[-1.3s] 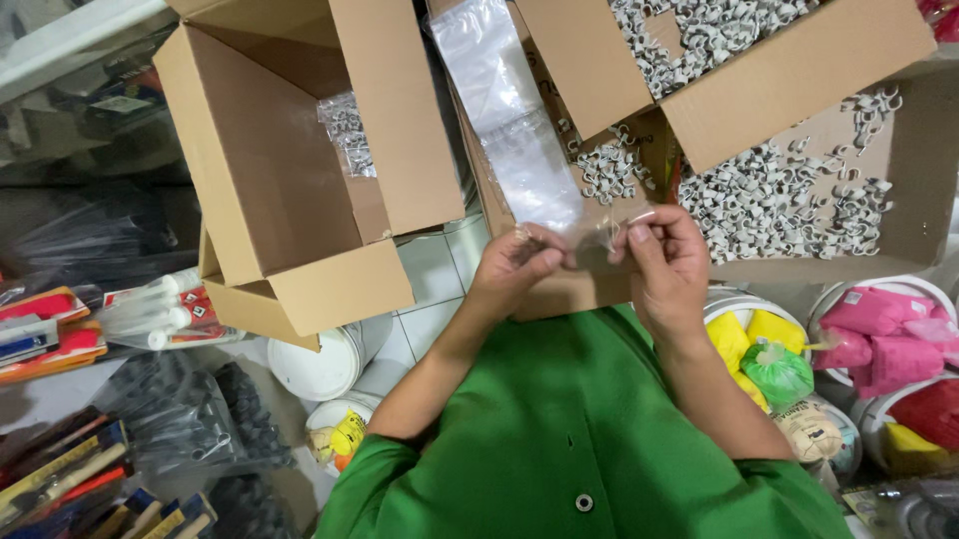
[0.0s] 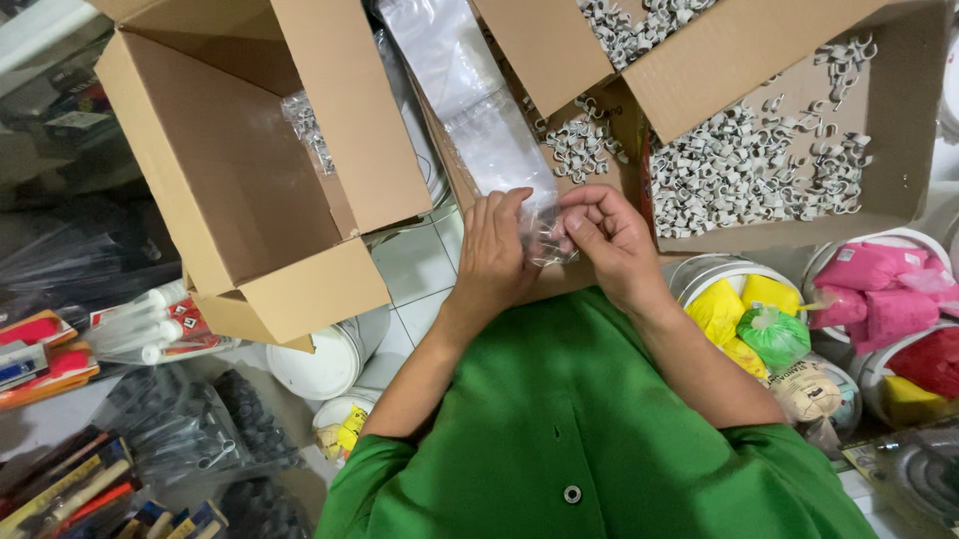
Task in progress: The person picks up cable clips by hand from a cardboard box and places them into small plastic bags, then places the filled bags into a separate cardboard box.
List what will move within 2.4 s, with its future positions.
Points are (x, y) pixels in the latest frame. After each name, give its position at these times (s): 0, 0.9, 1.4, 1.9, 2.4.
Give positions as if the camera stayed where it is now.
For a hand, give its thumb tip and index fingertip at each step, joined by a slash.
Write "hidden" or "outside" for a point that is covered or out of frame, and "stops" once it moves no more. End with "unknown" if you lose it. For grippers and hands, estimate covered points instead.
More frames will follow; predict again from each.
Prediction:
small clear plastic bag: (545, 235) (546, 253) (541, 262) (519, 233) (517, 232)
left hand: (537, 236)/(525, 186) (538, 258)/(539, 197) (534, 261)/(544, 213) (526, 236)/(512, 202) (522, 242)/(512, 204)
right hand: (572, 219)/(567, 208) (570, 262)/(535, 240) (545, 261)/(528, 258) (585, 203)/(584, 168) (568, 183)/(569, 163)

